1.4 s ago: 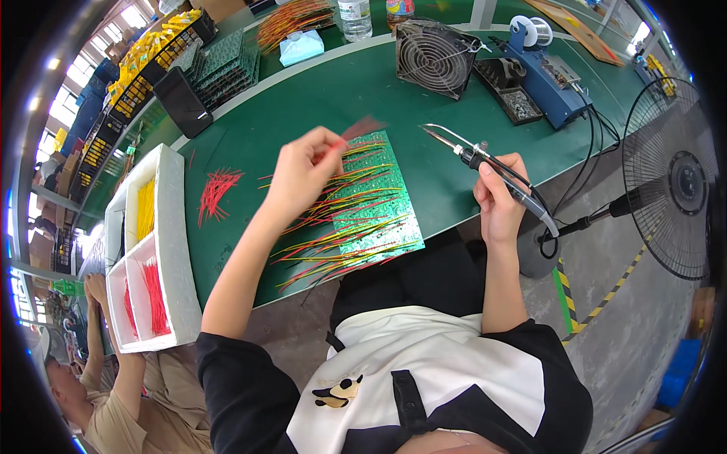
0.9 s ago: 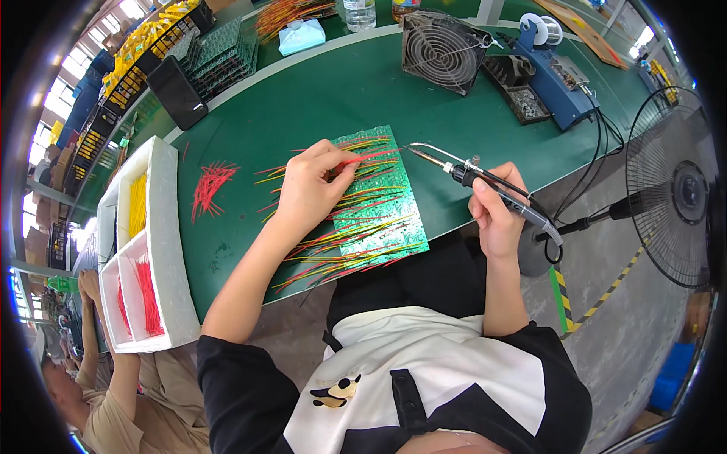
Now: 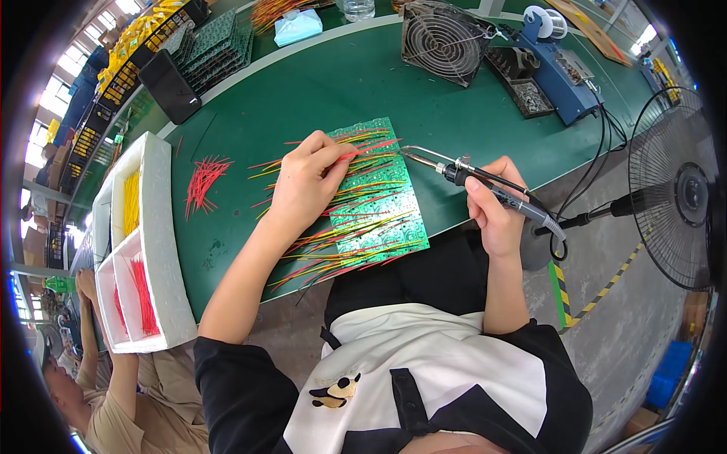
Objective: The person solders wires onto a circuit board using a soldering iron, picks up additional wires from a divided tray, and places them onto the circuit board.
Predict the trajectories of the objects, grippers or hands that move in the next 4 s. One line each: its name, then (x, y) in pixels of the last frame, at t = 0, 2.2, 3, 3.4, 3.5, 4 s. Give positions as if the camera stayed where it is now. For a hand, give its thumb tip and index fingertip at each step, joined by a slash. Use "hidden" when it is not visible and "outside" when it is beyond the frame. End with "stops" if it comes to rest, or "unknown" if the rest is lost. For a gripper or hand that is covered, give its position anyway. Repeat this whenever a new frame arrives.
soldering iron: (475, 182) (477, 181) (478, 180) (484, 176) (493, 172) (506, 140)
small bunch of red wires: (362, 149) (363, 151) (363, 153) (325, 122) (322, 118) (375, 158)
left hand: (345, 158)/(352, 149) (347, 161)/(350, 153) (343, 159)/(353, 151) (307, 133)/(312, 126) (306, 132)/(311, 125) (364, 172)/(357, 164)
right hand: (470, 179)/(481, 183) (474, 180)/(485, 184) (477, 177)/(487, 182) (483, 176)/(492, 179) (489, 172)/(496, 175) (501, 135)/(506, 142)

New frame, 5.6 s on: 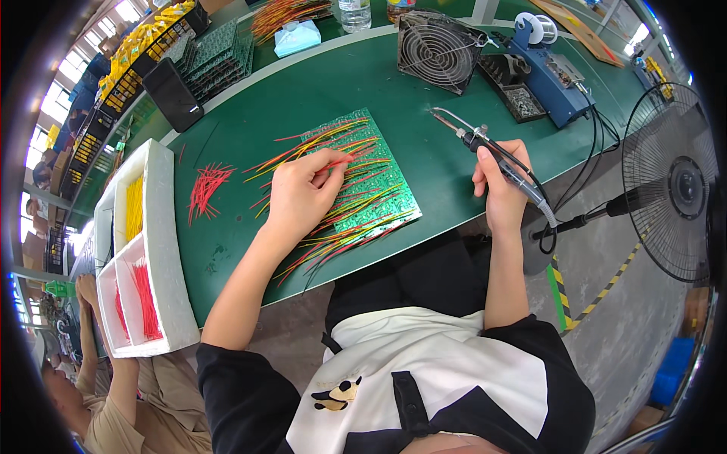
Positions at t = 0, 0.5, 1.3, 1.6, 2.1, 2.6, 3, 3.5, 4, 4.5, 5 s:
soldering iron: (488, 152) (488, 152) (469, 182) (465, 183) (468, 181) (467, 180) (474, 174) (480, 172) (486, 170) (487, 169) (476, 148)
green circuit board with wires: (362, 176) (362, 176) (362, 176) (362, 176) (362, 176) (362, 176) (362, 176) (362, 176) (360, 171) (345, 151) (344, 148)
small bunch of red wires: (352, 158) (355, 166) (356, 166) (356, 167) (357, 166) (355, 166) (351, 165) (362, 175) (373, 185) (348, 149) (347, 165)
left hand: (339, 167)/(344, 162) (342, 170)/(344, 162) (343, 173)/(346, 165) (343, 174)/(346, 165) (343, 174)/(347, 165) (343, 173)/(347, 166) (338, 169)/(339, 166) (337, 167)/(322, 155) (361, 188)/(356, 181) (339, 159)/(333, 154) (336, 171)/(334, 165)
right hand: (481, 147)/(489, 152) (480, 148)/(489, 152) (463, 177)/(476, 181) (456, 179)/(470, 184) (461, 177)/(473, 181) (460, 176)/(472, 180) (469, 170)/(479, 175) unknown

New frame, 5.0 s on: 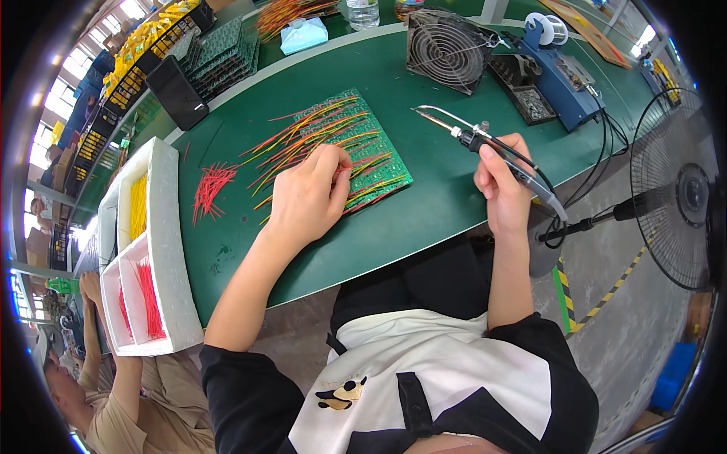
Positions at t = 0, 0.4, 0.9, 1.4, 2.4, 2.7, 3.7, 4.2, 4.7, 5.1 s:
soldering iron: (487, 151) (478, 157) (479, 159) (479, 160) (479, 159) (479, 159) (470, 165) stops
small bunch of red wires: (356, 166) (360, 168) (352, 152) (354, 152) (360, 150) (362, 153) (365, 150) (365, 150) (365, 149) (353, 141)
left hand: (344, 172)/(342, 166) (347, 173)/(345, 169) (342, 164)/(338, 159) (343, 158)/(342, 154) (346, 155)/(350, 150) (348, 158)/(352, 151) (350, 155)/(353, 150) (350, 155)/(352, 149) (350, 154)/(353, 149) (338, 148)/(340, 144)
right hand: (483, 147)/(493, 151) (470, 155)/(480, 156) (473, 155)/(483, 159) (472, 155)/(482, 160) (473, 156)/(482, 160) (473, 156)/(483, 160) (460, 161)/(474, 167) (461, 162)/(472, 167) (462, 161)/(473, 165) (466, 159)/(477, 163)

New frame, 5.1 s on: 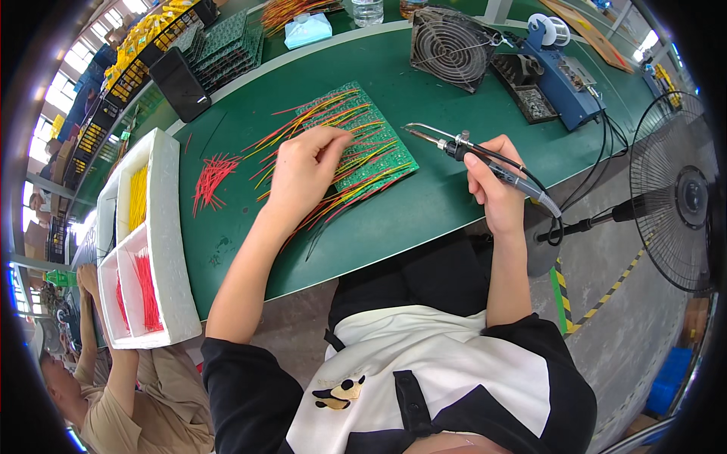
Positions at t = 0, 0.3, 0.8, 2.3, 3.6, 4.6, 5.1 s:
soldering iron: (475, 158) (483, 154) (495, 149) (476, 156) (475, 158) (467, 175) (465, 174)
green circuit board with wires: (357, 140) (357, 140) (343, 124) stops
small bunch of red wires: (356, 135) (377, 157) (375, 164) (360, 152) (359, 144) (363, 155) (362, 155)
left hand: (341, 141)/(343, 138) (360, 168)/(366, 156) (360, 168)/(366, 150) (351, 153)/(348, 152) (350, 149)/(350, 147) (349, 161)/(353, 156) (349, 161)/(353, 155)
right hand: (468, 154)/(478, 159) (477, 152)/(485, 154) (481, 148)/(491, 144) (465, 155)/(474, 154) (464, 158)/(475, 157) (459, 176)/(471, 173) (455, 176)/(468, 174)

